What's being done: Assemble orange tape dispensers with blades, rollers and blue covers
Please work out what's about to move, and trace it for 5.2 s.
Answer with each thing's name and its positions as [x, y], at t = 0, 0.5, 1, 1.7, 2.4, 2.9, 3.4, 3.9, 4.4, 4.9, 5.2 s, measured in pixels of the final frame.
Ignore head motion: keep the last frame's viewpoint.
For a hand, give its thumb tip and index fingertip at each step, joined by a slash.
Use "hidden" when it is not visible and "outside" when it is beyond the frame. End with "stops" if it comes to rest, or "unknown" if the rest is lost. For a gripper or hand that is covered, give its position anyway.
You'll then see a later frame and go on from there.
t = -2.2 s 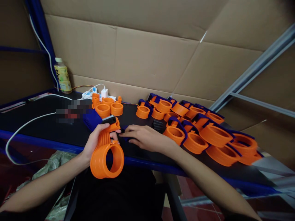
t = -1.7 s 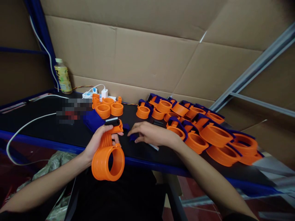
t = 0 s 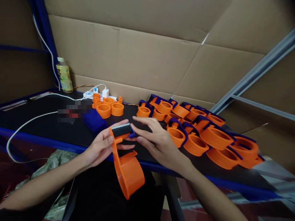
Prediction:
orange tape dispenser body: [126, 166] [108, 184] [126, 171] [122, 153] [135, 154] [138, 158] [140, 158] [139, 161] [139, 161] [135, 159] [122, 151]
small blue plastic clip: [132, 134] [124, 150] hidden hidden hidden hidden hidden hidden hidden hidden hidden
curved blue cover: [94, 118] [95, 117] [100, 108] [140, 119] [133, 132] [133, 134] [134, 134] [136, 134] [135, 136] [134, 143] [141, 157]
left hand: [115, 133]/[127, 123] [106, 154]/[126, 140] [117, 141]/[127, 134] [111, 121]/[119, 123] [114, 124]/[122, 121] [116, 129]/[122, 125] [118, 132]/[121, 127] [116, 131]/[121, 127] [116, 132]/[121, 128] [122, 147]/[118, 125] [126, 166]/[120, 133]
right hand: [141, 134]/[131, 126] [98, 115]/[108, 119] [108, 106]/[108, 108] [144, 122]/[147, 121] [143, 146]/[146, 149] [148, 142]/[145, 142] [150, 144]/[148, 142] [155, 142]/[156, 142] [152, 145]/[150, 143] [153, 155]/[152, 157] [145, 180]/[142, 142]

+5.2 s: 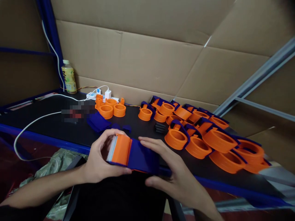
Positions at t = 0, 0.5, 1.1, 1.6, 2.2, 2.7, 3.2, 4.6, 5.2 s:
orange tape dispenser body: [124, 151] [128, 173] [128, 179] [130, 184] [129, 189] [130, 175] [129, 144] [133, 113] [134, 113]
curved blue cover: [142, 157] [140, 173] [141, 178] [143, 181] [144, 187] [145, 178] [127, 132] hidden [135, 103]
left hand: [127, 166]/[122, 134] [123, 193]/[133, 164] outside/[135, 170] outside/[141, 176] outside/[144, 178] [125, 205]/[134, 159] [117, 138]/[110, 118] [132, 160]/[141, 158] [114, 129]/[120, 119]
right hand: [146, 181]/[144, 143] [141, 171]/[138, 153] [140, 175]/[141, 166] [143, 184]/[145, 172] [143, 187]/[146, 173] [144, 167]/[141, 160] [137, 146]/[129, 130] [122, 98]/[125, 103] [123, 116]/[128, 116]

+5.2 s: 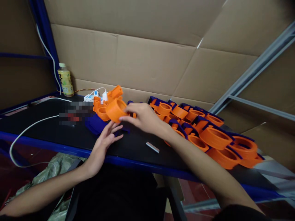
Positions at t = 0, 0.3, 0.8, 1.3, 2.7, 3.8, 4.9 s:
orange tape dispenser body: [116, 106] [116, 154] [120, 161] [120, 161] [121, 163] [122, 163] [111, 160]
serrated metal blade: [153, 147] [153, 147] [149, 145] [152, 143] [148, 138] [154, 134] [118, 123]
left hand: [112, 132]/[118, 121] [114, 130]/[124, 127] [126, 137]/[130, 135] [126, 138]/[130, 136] [128, 139]/[131, 135] [129, 139]/[131, 137] [114, 128]/[126, 133]
right hand: [121, 118]/[126, 117] [134, 170]/[129, 163] [156, 148]/[150, 144] [156, 144]/[152, 143] [152, 140]/[149, 137] [149, 134]/[147, 134] [131, 120]/[124, 114]

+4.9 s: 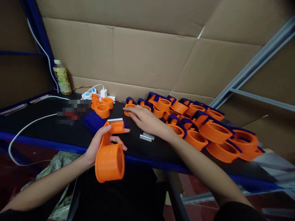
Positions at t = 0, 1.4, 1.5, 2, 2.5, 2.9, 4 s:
orange tape dispenser body: [110, 156] [115, 157] [117, 156] [123, 155] [121, 156] [113, 154] [111, 155]
black roller: hidden [149, 123] [144, 121] [125, 126] [118, 125] [115, 123] [115, 124]
left hand: [112, 125]/[125, 129] [117, 127]/[123, 127] [119, 127]/[123, 126] [123, 129]/[125, 124] [120, 127]/[123, 127] [111, 123]/[123, 133] [110, 122]/[123, 133]
right hand: [130, 116]/[122, 111] [151, 128]/[147, 125] [145, 127]/[141, 123] [125, 128]/[122, 125] [127, 129]/[121, 128] [127, 137]/[117, 136] [130, 127]/[126, 120]

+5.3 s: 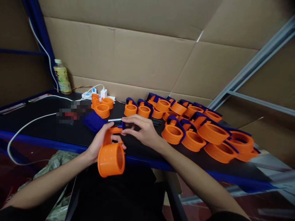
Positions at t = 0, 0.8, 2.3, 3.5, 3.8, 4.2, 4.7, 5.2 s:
orange tape dispenser body: [111, 154] [116, 152] [114, 175] [133, 155] [135, 156] [137, 155] [137, 155] [133, 157]
serrated metal blade: [114, 120] [115, 117] [125, 139] hidden hidden hidden hidden [109, 134]
curved blue cover: [93, 120] [93, 120] [94, 121] [130, 133] [131, 134] [131, 136] [131, 136] [132, 140]
left hand: [114, 124]/[122, 133] [107, 121]/[118, 121] [118, 142]/[126, 141] [114, 131]/[118, 127] [118, 136]/[119, 128] [122, 140]/[118, 127] [122, 140]/[119, 127] [121, 144]/[117, 128]
right hand: [124, 131]/[122, 121] [128, 128]/[121, 119] [101, 118]/[107, 120] [148, 144]/[144, 143] [149, 145]/[144, 141] [151, 146]/[146, 141] [154, 144]/[149, 142] [155, 157]/[147, 147]

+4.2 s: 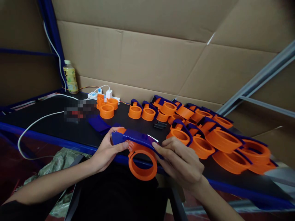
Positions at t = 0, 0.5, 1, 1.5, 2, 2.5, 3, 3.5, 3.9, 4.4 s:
orange tape dispenser body: [141, 158] [141, 158] [138, 161] [126, 166] [127, 168] [139, 151] [149, 106] [152, 105] [149, 108] [142, 108]
serrated metal blade: hidden hidden [113, 135] [115, 164] [118, 165] hidden hidden hidden hidden hidden
curved blue cover: [136, 138] [136, 139] [137, 143] [143, 168] [145, 170] [130, 133] [147, 96] [146, 98] [143, 100] [139, 100]
left hand: [126, 142]/[123, 128] [127, 142]/[123, 128] [125, 146]/[122, 130] [132, 195]/[130, 147] [128, 191]/[135, 147] [120, 138]/[117, 119] [134, 150]/[142, 146] [135, 152]/[142, 155] stops
right hand: [156, 150]/[152, 145] [159, 148]/[155, 146] [160, 162]/[152, 151] [142, 157]/[142, 151] [144, 157]/[150, 159] [148, 142]/[138, 129] [152, 101]/[152, 98] [152, 102]/[154, 97] [149, 104]/[152, 99] [144, 104]/[146, 100]

